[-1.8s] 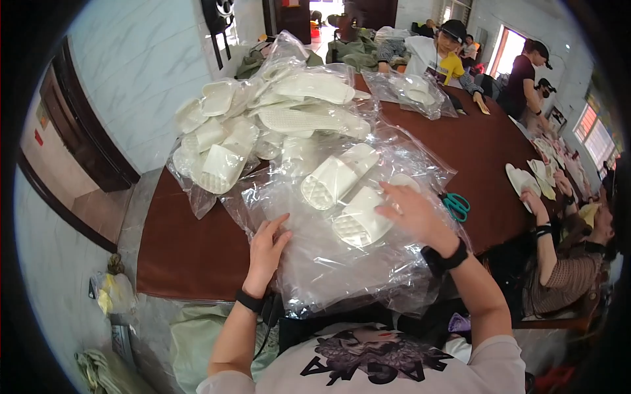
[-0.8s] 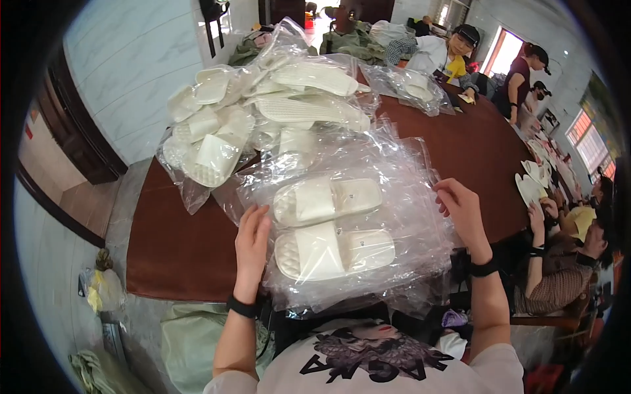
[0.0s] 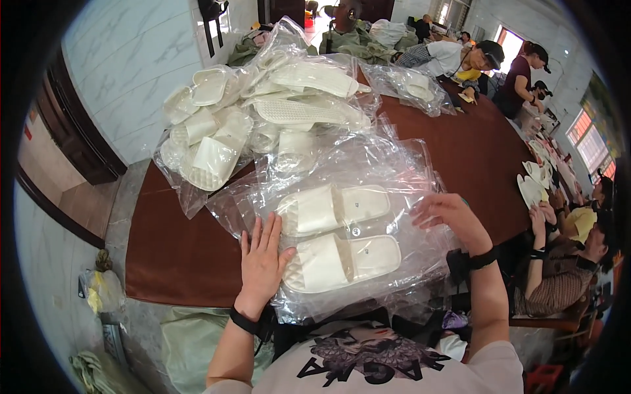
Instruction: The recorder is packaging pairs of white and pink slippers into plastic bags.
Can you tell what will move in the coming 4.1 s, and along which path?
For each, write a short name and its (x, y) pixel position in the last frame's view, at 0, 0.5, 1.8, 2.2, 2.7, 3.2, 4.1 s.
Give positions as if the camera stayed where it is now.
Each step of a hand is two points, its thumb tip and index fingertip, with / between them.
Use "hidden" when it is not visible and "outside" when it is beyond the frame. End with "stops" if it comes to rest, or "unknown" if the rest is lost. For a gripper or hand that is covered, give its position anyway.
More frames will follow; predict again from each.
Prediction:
white slide slipper: (333, 209) (335, 209) (333, 205) (336, 212) (337, 213) (356, 203) (359, 203)
white slide slipper: (340, 261) (343, 260) (344, 259) (342, 262) (347, 262) (363, 253) (367, 255)
clear plastic bag: (357, 234) (353, 235) (349, 234) (344, 237) (346, 238) (353, 238) (348, 244)
right hand: (428, 208)/(415, 201) (412, 215)/(404, 204) (388, 202)/(386, 196) (395, 207)/(390, 199) (393, 223)/(394, 197) (405, 206)/(408, 191) (401, 200)/(405, 185)

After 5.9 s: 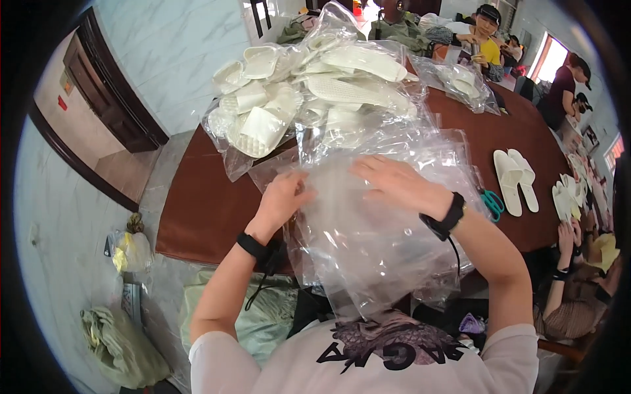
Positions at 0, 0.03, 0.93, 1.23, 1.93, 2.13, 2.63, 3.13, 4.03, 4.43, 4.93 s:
clear plastic bag: (363, 231) (362, 233) (378, 230) (378, 217) (385, 227) (384, 238) hidden hidden hidden hidden hidden
bunch of clear plastic bags: (380, 217) (379, 218) (384, 223) (374, 214) (386, 224) (386, 232) (397, 219) (432, 206) (413, 218) (394, 216) (387, 219)
left hand: (306, 189)/(304, 173) (307, 193)/(305, 176) (312, 177)/(319, 172) (309, 150)/(310, 151) (334, 187)/(345, 179) (342, 205)/(354, 193) (302, 190)/(304, 189) (308, 194)/(287, 173) (309, 170)/(298, 164) (324, 153)/(330, 153) (343, 166)/(333, 143)
right hand: (372, 207)/(355, 182) (368, 202)/(351, 176) (369, 177)/(365, 162) (386, 161)/(384, 151) (374, 173)/(367, 156) (380, 180)/(367, 161) (418, 164)/(411, 144) (493, 165)/(486, 151) (394, 174)/(388, 160) (381, 151)/(375, 137) (370, 169)/(359, 140)

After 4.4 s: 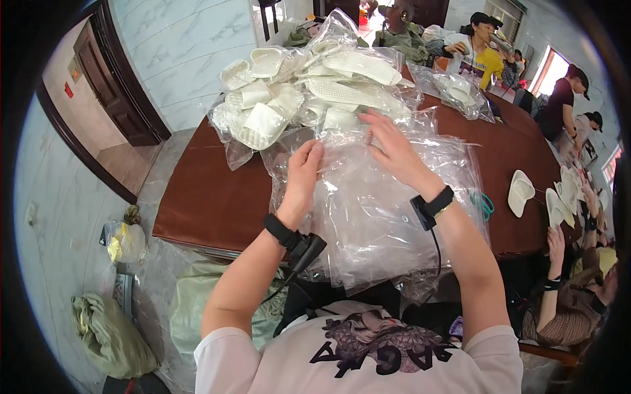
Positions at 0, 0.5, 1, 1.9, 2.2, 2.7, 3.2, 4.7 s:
bunch of clear plastic bags: (385, 212) (371, 215) (381, 207) (382, 186) (469, 157) (519, 244) (405, 204) (523, 224)
left hand: (319, 147)/(324, 148) (335, 157)/(327, 137) (277, 154)/(268, 152) (327, 189)/(328, 178) (338, 194)/(344, 184) (343, 139)/(333, 129) (350, 135)/(353, 130) (317, 152)/(315, 148)
right hand: (372, 147)/(367, 134) (361, 163)/(352, 136) (374, 155)/(369, 133) (404, 120)/(405, 96) (538, 107)/(542, 87) (570, 168)/(572, 155) (404, 149)/(398, 133) (528, 141)/(549, 107)

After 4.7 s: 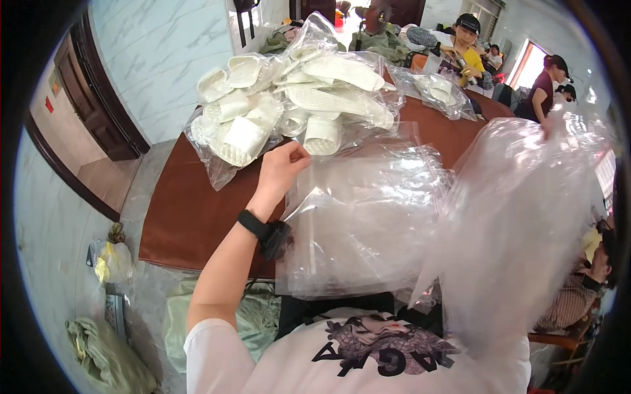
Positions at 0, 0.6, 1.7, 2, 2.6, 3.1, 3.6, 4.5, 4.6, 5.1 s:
bunch of clear plastic bags: (513, 227) (360, 220) (523, 228) (515, 235) (394, 209) (389, 217) (386, 224) (412, 204) (424, 200) (430, 182)
clear plastic bag: (360, 227) (360, 227) (360, 227) (372, 219) (389, 228) (378, 228) (362, 215) (345, 214) (353, 214) (398, 203)
left hand: (300, 165)/(298, 161) (308, 151)/(312, 149) (297, 194)/(273, 174) (295, 179)/(292, 172) (330, 182)/(344, 171) (326, 193)/(345, 153) (298, 173)/(309, 156) (269, 180)/(272, 170) (273, 181)/(274, 168) (338, 173)/(340, 151)
right hand: (517, 146)/(537, 111) (357, 161)/(354, 138) (493, 216)/(495, 193) (490, 186)/(490, 162) (418, 151)/(413, 116) (423, 183)/(407, 135) (428, 191)/(418, 160) (461, 148)/(458, 130) (470, 146)/(468, 130) (499, 128)/(495, 114)

